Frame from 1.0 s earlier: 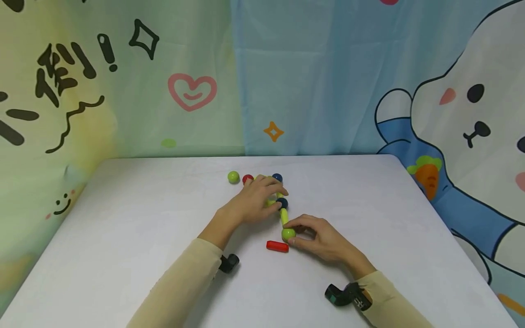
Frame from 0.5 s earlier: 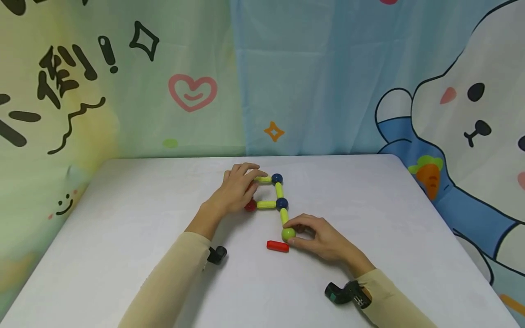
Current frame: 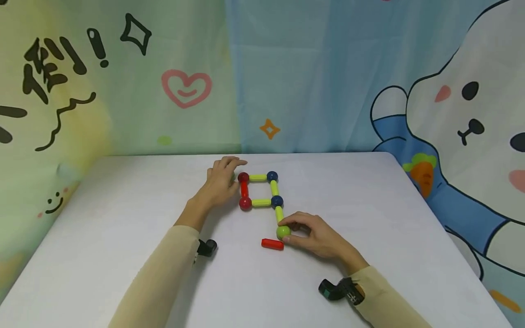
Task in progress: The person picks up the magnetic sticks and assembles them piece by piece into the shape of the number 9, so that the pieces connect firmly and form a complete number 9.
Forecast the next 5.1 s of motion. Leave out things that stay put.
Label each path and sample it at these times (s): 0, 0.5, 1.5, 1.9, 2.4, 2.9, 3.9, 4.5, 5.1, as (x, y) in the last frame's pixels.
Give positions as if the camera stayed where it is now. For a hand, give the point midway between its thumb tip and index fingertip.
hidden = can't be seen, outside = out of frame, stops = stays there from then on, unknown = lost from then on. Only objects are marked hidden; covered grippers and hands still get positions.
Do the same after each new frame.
green magnetic ball: (230, 176) (230, 176) (229, 176) (229, 179) (229, 190) (235, 210) (238, 233) (246, 234) (246, 234)
left hand: (248, 172) (244, 173) (240, 176) (241, 180) (241, 191) (245, 210) (248, 232) (255, 229) (275, 240)

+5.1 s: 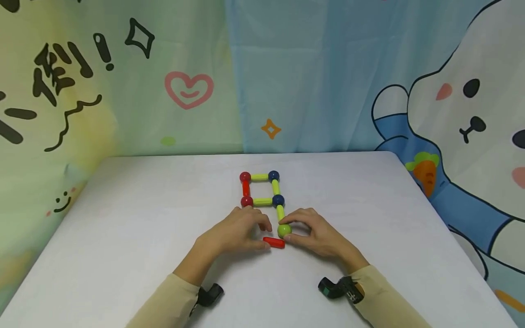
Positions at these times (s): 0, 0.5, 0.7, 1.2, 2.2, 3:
red magnetic stick: (273, 242) (275, 243) (272, 242) (267, 230) stops
left hand: (276, 238) (277, 242) (275, 240) (271, 231) (272, 231) (263, 232)
right hand: (288, 229) (288, 228) (288, 229) (288, 229) (286, 229) (277, 230)

